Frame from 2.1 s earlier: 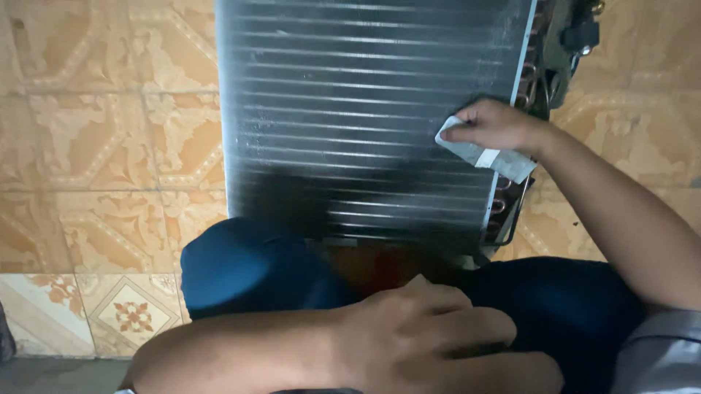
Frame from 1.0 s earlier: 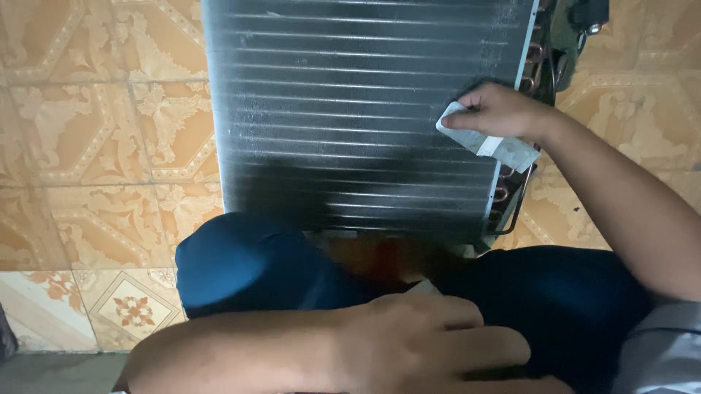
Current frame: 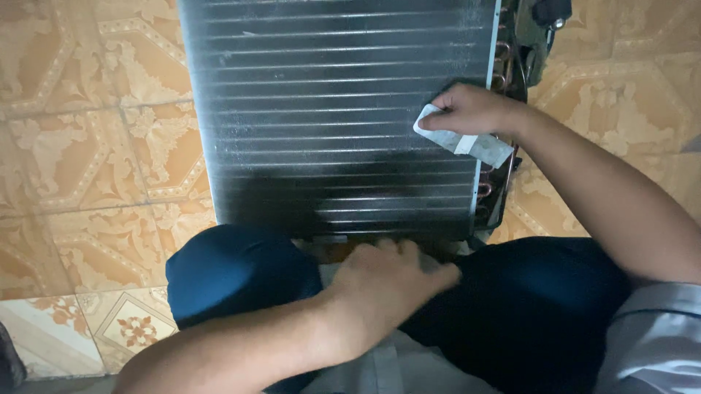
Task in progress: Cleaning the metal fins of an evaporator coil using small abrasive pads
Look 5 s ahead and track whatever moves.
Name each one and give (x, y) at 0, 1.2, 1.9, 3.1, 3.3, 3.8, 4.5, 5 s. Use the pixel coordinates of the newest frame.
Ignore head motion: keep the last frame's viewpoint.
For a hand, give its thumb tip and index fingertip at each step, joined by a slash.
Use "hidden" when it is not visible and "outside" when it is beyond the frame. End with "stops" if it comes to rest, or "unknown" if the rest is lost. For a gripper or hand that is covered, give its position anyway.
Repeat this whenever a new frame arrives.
plain grey abrasive pad: (425, 263) (410, 247) (409, 249) (381, 133) (387, 136) stops
left hand: (405, 292)/(445, 275) (406, 272)/(425, 252) (418, 275)/(430, 247) (389, 128)/(391, 123) (398, 134)/(398, 135) (397, 135)/(399, 128) (393, 132)/(396, 136) (396, 129)/(402, 139)

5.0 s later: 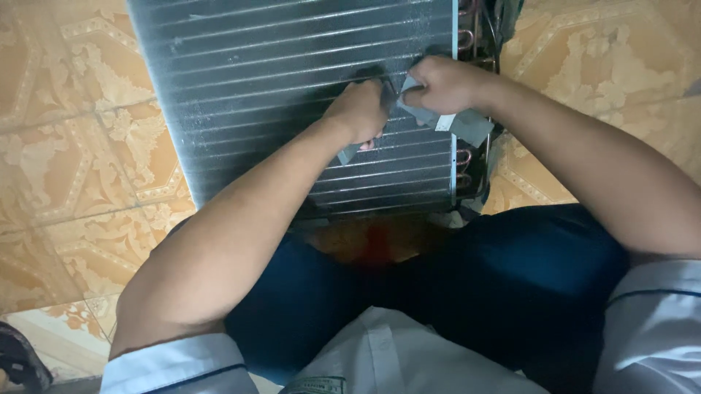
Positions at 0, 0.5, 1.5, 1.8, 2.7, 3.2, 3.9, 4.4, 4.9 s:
grey abrasive pad with white label: (444, 116) (449, 104) (447, 109) (444, 109) (449, 105) (451, 108) (448, 112) (445, 103) (458, 98)
plain grey abrasive pad: (367, 121) (356, 100) (367, 113) (369, 114) (361, 101) (365, 119) (370, 118) (367, 113) (364, 117)
left hand: (376, 107)/(385, 118) (368, 84)/(372, 75) (382, 95)/(389, 102) (384, 92)/(386, 100) (377, 80)/(383, 85) (381, 102)/(386, 113) (380, 107)/(390, 110) (386, 92)/(392, 99) (375, 108)/(381, 113)
right hand: (412, 100)/(428, 103) (418, 82)/(418, 88) (416, 90)/(424, 95) (415, 88)/(419, 95) (417, 88)/(430, 93) (417, 91)/(425, 95) (416, 96)/(422, 96) (407, 83)/(420, 87) (427, 77)/(433, 77)

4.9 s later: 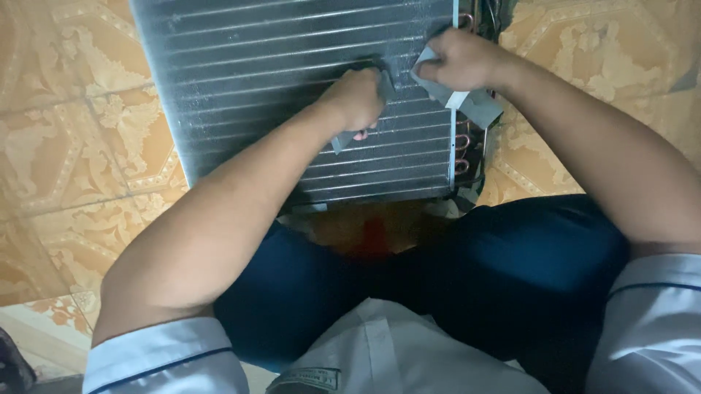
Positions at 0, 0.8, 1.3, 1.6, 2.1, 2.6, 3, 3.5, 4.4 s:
grey abrasive pad with white label: (456, 93) (445, 106) (441, 108) (447, 91) (443, 104) (436, 106) (433, 110) (429, 112) (438, 91)
plain grey abrasive pad: (361, 111) (364, 110) (366, 112) (357, 106) (356, 108) (357, 109) (356, 111) (357, 112) (352, 92)
left hand: (373, 102)/(379, 107) (375, 97)/(381, 102) (381, 93)/(383, 101) (375, 87)/(377, 94) (373, 93)/(377, 101) (367, 96)/(375, 100) (373, 91)/(374, 104) (372, 99)/(375, 109) (360, 75)/(369, 72)
right hand: (425, 72)/(431, 71) (415, 88)/(420, 91) (408, 87)/(421, 91) (414, 70)/(424, 76) (407, 84)/(415, 90) (407, 88)/(410, 93) (405, 89)/(408, 94) (404, 88)/(413, 94) (408, 65)/(412, 71)

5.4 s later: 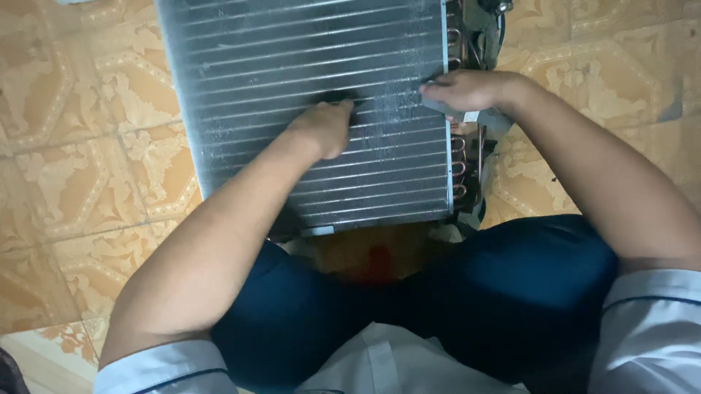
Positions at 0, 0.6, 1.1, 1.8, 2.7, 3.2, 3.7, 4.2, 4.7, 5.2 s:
grey abrasive pad with white label: (467, 113) (457, 107) (426, 118) (415, 121) (412, 126) (410, 124) (415, 120) (414, 123) stops
plain grey abrasive pad: (337, 120) (351, 113) (353, 111) (349, 120) (350, 121) (348, 119) (345, 118) (347, 121) stops
left hand: (333, 129)/(347, 107) (345, 123)/(345, 97) (354, 119)/(360, 100) (349, 119)/(355, 96) (359, 117)/(361, 109) (352, 115)/(359, 111) (347, 117)/(355, 106) (349, 119)/(355, 110) (353, 116)/(358, 105) (352, 116)/(358, 112)
right hand: (421, 89)/(433, 83) (421, 91)/(423, 104) (401, 101)/(400, 102) (393, 106)/(395, 107) (393, 107)/(397, 115) (389, 107)/(393, 109) (394, 104)/(400, 106) (392, 107)/(392, 108) (390, 106)/(396, 113) (390, 109)/(390, 114)

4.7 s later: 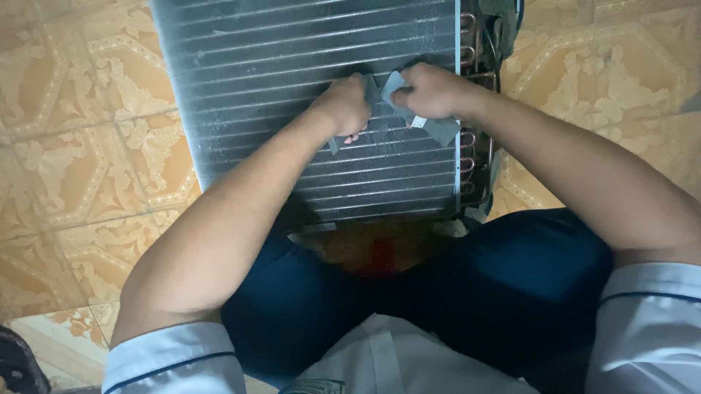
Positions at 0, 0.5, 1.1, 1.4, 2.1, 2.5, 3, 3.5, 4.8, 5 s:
left hand: (358, 107)/(364, 96) (357, 107)/(364, 102) (358, 111)/(368, 107) stops
right hand: (397, 97)/(403, 104) (397, 100)/(397, 105) (400, 102)/(404, 104) (398, 101)/(406, 107) (398, 102)/(395, 103) (394, 100)/(393, 103) (402, 105)/(400, 105) (398, 108)/(403, 111) stops

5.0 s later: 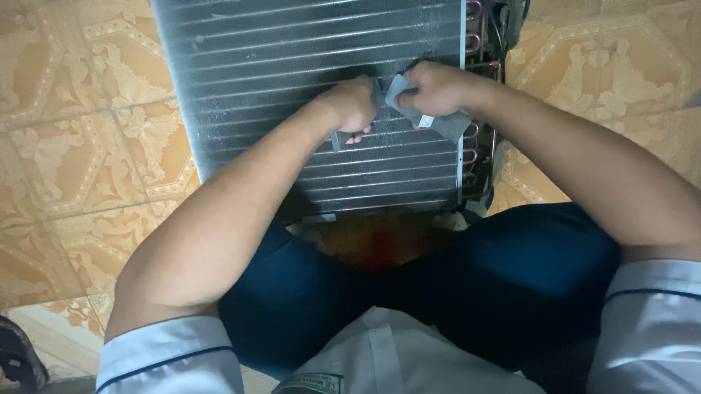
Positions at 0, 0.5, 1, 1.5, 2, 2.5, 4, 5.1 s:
left hand: (365, 106)/(370, 99) (364, 106)/(368, 101) (368, 107)/(373, 110) (363, 110)/(370, 102) (365, 107)/(369, 99) (367, 104)/(371, 98) (375, 116)/(371, 110) (371, 119)/(372, 113)
right hand: (405, 103)/(402, 102) (403, 104)/(400, 105) (400, 94)/(402, 99) (407, 99)/(404, 99) (406, 95)/(403, 96) (403, 99)/(406, 102) (403, 106)/(410, 112) (403, 109)/(412, 113)

